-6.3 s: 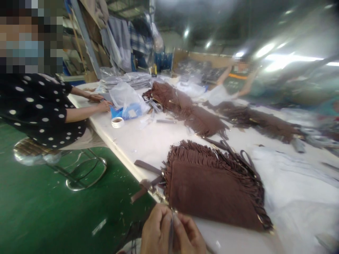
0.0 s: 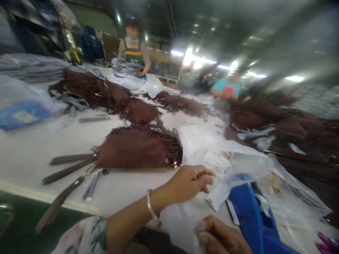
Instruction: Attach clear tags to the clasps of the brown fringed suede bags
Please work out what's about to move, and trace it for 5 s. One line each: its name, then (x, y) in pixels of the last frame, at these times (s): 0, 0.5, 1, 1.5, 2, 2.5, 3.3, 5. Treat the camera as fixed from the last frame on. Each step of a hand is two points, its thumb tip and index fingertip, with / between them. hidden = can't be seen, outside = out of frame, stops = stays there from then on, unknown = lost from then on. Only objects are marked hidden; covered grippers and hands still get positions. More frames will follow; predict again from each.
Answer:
brown fringed suede bag: (139, 150) (139, 150) (139, 150) (139, 150) (139, 150) (131, 152) (128, 152) (135, 157)
small clear plastic sleeve: hidden (129, 221) outside (27, 253) outside outside outside outside
left hand: (211, 181)/(215, 177) (105, 242)/(103, 237) outside outside outside outside outside (22, 249)/outside

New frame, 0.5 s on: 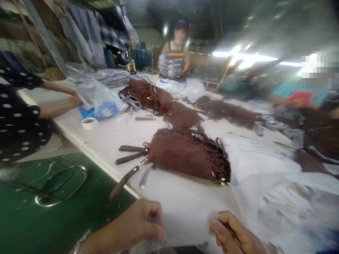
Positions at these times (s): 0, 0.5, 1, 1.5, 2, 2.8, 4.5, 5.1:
brown fringed suede bag: (186, 157) (186, 157) (186, 157) (186, 157) (178, 155) (176, 155) (182, 161) (184, 161)
small clear plastic sleeve: (185, 227) (114, 224) (110, 213) (96, 226) (91, 217) (92, 219) (103, 217) (122, 204)
left hand: (167, 237)/(162, 231) (99, 226)/(94, 244) (90, 222)/(86, 236) (96, 224)/(102, 225) (92, 211)/(89, 223) (90, 212)/(93, 224) (105, 207)/(105, 222) (125, 190)/(128, 203)

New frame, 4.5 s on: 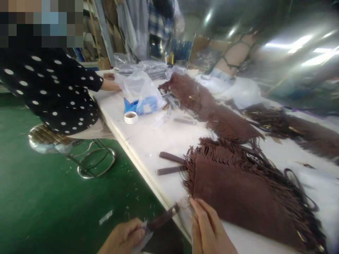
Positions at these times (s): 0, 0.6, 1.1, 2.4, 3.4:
brown fringed suede bag: (246, 199) (248, 198) (246, 203) (243, 205) (244, 207)
small clear plastic sleeve: (142, 238) (165, 233) (158, 223) (178, 220) (171, 238)
left hand: (145, 228)/(142, 242) (170, 218)/(169, 231) (160, 217)/(156, 228) (182, 210)/(182, 215) (180, 225)/(172, 230)
right hand: (194, 220)/(190, 201) (193, 206)/(190, 196) (194, 222)/(186, 207) (192, 220)/(188, 223) (184, 243)/(173, 234)

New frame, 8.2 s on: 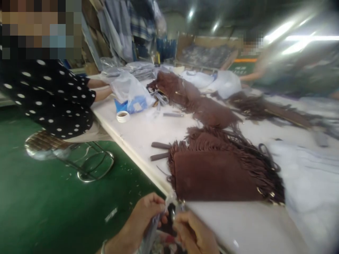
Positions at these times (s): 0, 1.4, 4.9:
small clear plastic sleeve: (162, 215) (162, 213) (172, 208)
left hand: (166, 205)/(164, 206) (165, 202)/(162, 208) (164, 214)/(169, 218)
right hand: (175, 217)/(170, 224) (171, 210)/(167, 201) (170, 206)/(165, 217)

